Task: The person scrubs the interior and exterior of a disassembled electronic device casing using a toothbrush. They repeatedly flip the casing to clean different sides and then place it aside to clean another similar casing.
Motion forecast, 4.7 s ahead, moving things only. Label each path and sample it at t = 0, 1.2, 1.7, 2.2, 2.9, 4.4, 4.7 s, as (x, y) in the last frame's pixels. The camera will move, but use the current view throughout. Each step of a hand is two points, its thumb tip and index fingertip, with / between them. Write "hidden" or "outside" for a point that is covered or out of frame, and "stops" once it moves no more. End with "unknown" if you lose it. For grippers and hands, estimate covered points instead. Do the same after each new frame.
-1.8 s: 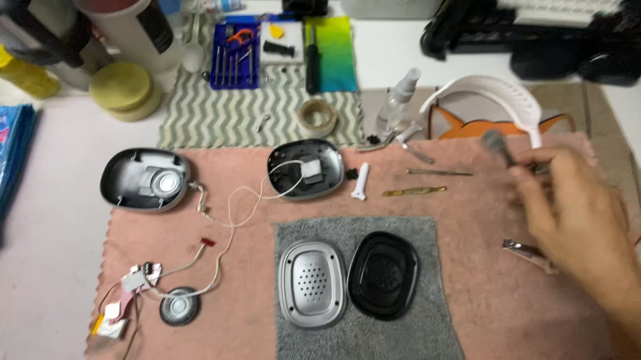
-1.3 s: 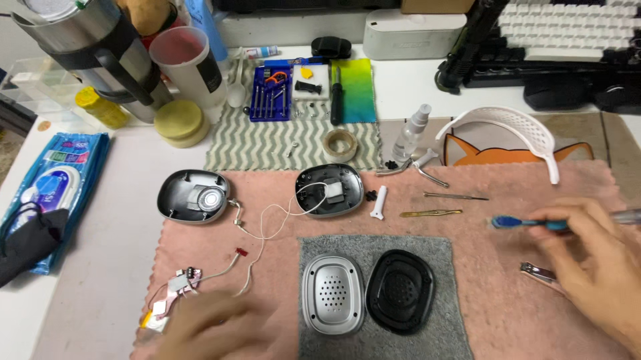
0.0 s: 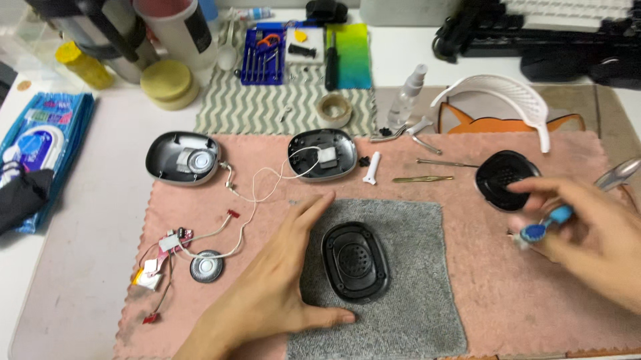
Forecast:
blue and gray toothbrush: (569, 210) (490, 222) (523, 253) (418, 235) (424, 225) (401, 182) (413, 184)
left hand: (353, 322)/(329, 198) (358, 310)/(328, 198) (357, 312)/(319, 192) (360, 313)/(343, 214) (360, 315)/(322, 192) (359, 319)/(321, 192) (362, 314)/(324, 193)
right hand: (517, 229)/(510, 193) (464, 232)/(449, 221) (487, 262)/(486, 248) (385, 256)/(372, 250) (398, 249)/(382, 251) (384, 205)/(363, 207) (394, 209)/(374, 208)

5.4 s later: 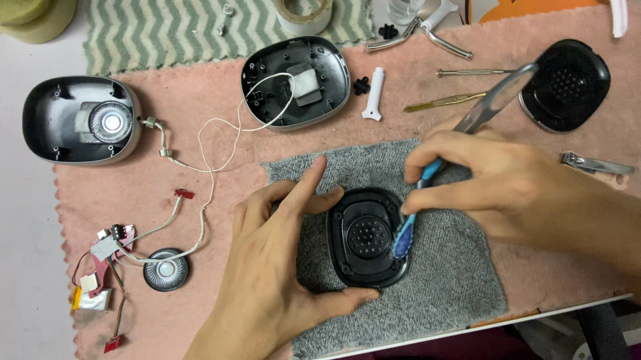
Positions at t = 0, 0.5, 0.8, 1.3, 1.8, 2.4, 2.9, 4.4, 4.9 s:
blue and gray toothbrush: (451, 150) (480, 156) (504, 209) (512, 212) (579, 190) (497, 171) (442, 156) (452, 147) (407, 157)
silver and black perforated earcup plate: (368, 238) (368, 240) (374, 237) (376, 238) (390, 239) (364, 249) (360, 242) stops
left hand: (375, 301)/(317, 163) (375, 301)/(330, 178) (406, 284)/(339, 185) (404, 278)/(324, 189) (411, 282)/(384, 152) (381, 303)/(310, 175) (376, 299)/(293, 168) (374, 303)/(300, 169) (373, 300)/(300, 167)
right hand: (446, 183)/(408, 211) (459, 193)/(424, 211) (464, 232)/(430, 235) (477, 236)/(443, 237) (525, 212)/(506, 206) (430, 213)/(423, 198) (372, 210)/(368, 196) (387, 210)/(382, 197) (359, 217)/(350, 205)

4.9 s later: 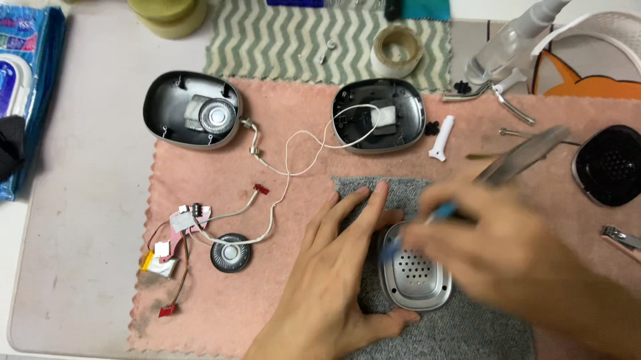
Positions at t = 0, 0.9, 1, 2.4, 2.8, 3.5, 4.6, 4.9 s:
blue and gray toothbrush: (466, 198) (594, 200) (620, 206) outside outside stops
silver and black perforated earcup plate: (415, 266) (418, 266) (418, 266) (423, 272) (426, 281) (417, 295) (418, 269) (426, 278)
small clear spray bottle: (509, 45) (509, 45) (509, 45) (509, 45) (509, 45) (593, 86) (598, 310) (611, 336)
left hand: (415, 322)/(380, 188) (417, 324)/(376, 187) (419, 323)/(379, 188) (420, 326)/(403, 205) (423, 338)/(414, 219) (324, 240)/(326, 210) (427, 329)/(474, 205) (433, 357)/(425, 209)
right hand: (418, 242)/(410, 230) (444, 218)/(438, 209) (460, 221)/(450, 215) outside (627, 233)/outside (612, 59)/outside (580, 319)/(577, 265) (598, 338)/(583, 292)

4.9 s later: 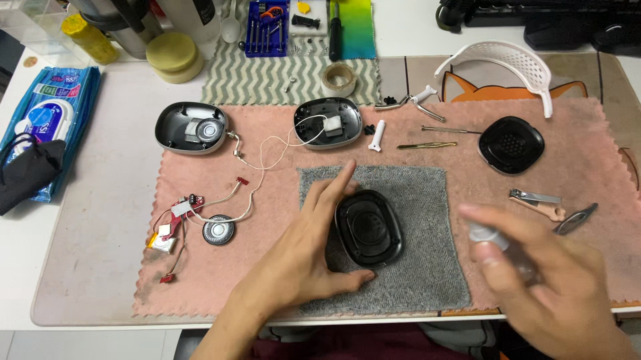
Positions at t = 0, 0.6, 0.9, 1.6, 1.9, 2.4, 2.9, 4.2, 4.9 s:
blue and gray toothbrush: (563, 228) (563, 228) (563, 228) (563, 228) (542, 210) (368, 147) (314, 98) (302, 115) (289, 108)
small clear spray bottle: (506, 255) (457, 160) (431, 38) (397, 66) stops
left hand: (373, 279)/(348, 162) (389, 290)/(336, 163) (384, 275)/(342, 164) (377, 285)/(338, 164) (377, 278)/(350, 176) (367, 271)/(338, 185) (369, 257)/(342, 187) (367, 255)/(340, 182) (365, 260)/(343, 191)
right hand: (484, 247)/(468, 215) (444, 160)/(439, 112) (426, 21)/(438, 1) (507, 236)/(504, 212) (539, 240)/(538, 228) (433, 196)/(429, 191) (376, 183)/(377, 180) (335, 207)/(346, 198) (342, 212)/(351, 197)

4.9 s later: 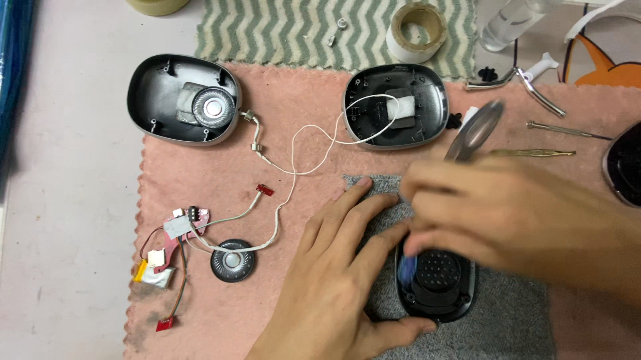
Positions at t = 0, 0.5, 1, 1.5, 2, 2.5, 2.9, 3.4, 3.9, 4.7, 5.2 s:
blue and gray toothbrush: (439, 190) (487, 174) (514, 164) (525, 163) (584, 179) (559, 183) (563, 216) (626, 216) (579, 206) outside (637, 254)
silver and black perforated earcup plate: (436, 273) (436, 268) (437, 268) (438, 268) (437, 267) (437, 268) (438, 268) (442, 269) (441, 269) (444, 267) (452, 266)
left hand: (437, 329)/(410, 220) (435, 327)/(410, 225) (436, 329)/(410, 230) (443, 325)/(411, 229) (440, 318)/(415, 226) (441, 321)/(416, 225) (453, 323)/(409, 230) (448, 325)/(430, 220) (447, 324)/(430, 221) (462, 329)/(411, 234) (442, 332)/(476, 198)
right hand: (406, 252)/(419, 228) (430, 232)/(443, 216) (450, 210)/(458, 200) (448, 206)/(455, 200) (494, 212)/(499, 210) (459, 218)/(478, 218) (464, 230)/(474, 231) (521, 231)/(520, 232) (501, 256)/(497, 256) (557, 217)/(567, 212) (503, 255)/(510, 246)

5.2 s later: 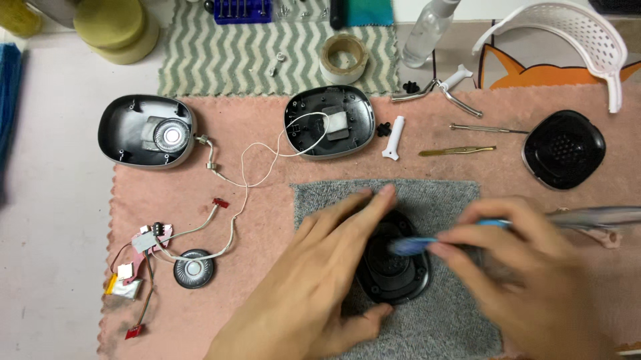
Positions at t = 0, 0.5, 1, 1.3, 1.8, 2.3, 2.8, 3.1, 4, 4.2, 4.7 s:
blue and gray toothbrush: (516, 225) (469, 215) (509, 195) (534, 216) (503, 240) (495, 242) (501, 228) (524, 201) (489, 206) (500, 193) (447, 180)
silver and black perforated earcup plate: (392, 257) (390, 253) (392, 252) (395, 251) (397, 254) (397, 254) (398, 252) (397, 252) (379, 254) (376, 255) (374, 257)
left hand: (383, 317)/(389, 192) (387, 311)/(381, 185) (394, 313)/(386, 193) (424, 325)/(368, 197) (392, 301)/(389, 196) (393, 298)/(387, 198) (396, 299)/(387, 200) (394, 297)/(385, 199) (396, 312)/(360, 180) (394, 312)/(358, 181) (397, 310)/(352, 182)
right hand: (438, 244)/(441, 235) (405, 247)/(407, 243) (434, 229)/(439, 225) (469, 243)/(460, 232) (438, 277)/(432, 270) (440, 283)/(432, 277) (452, 271)/(444, 268) (462, 249)/(456, 235) (445, 251)/(431, 250) (439, 240)/(430, 226) (378, 212)/(378, 207)

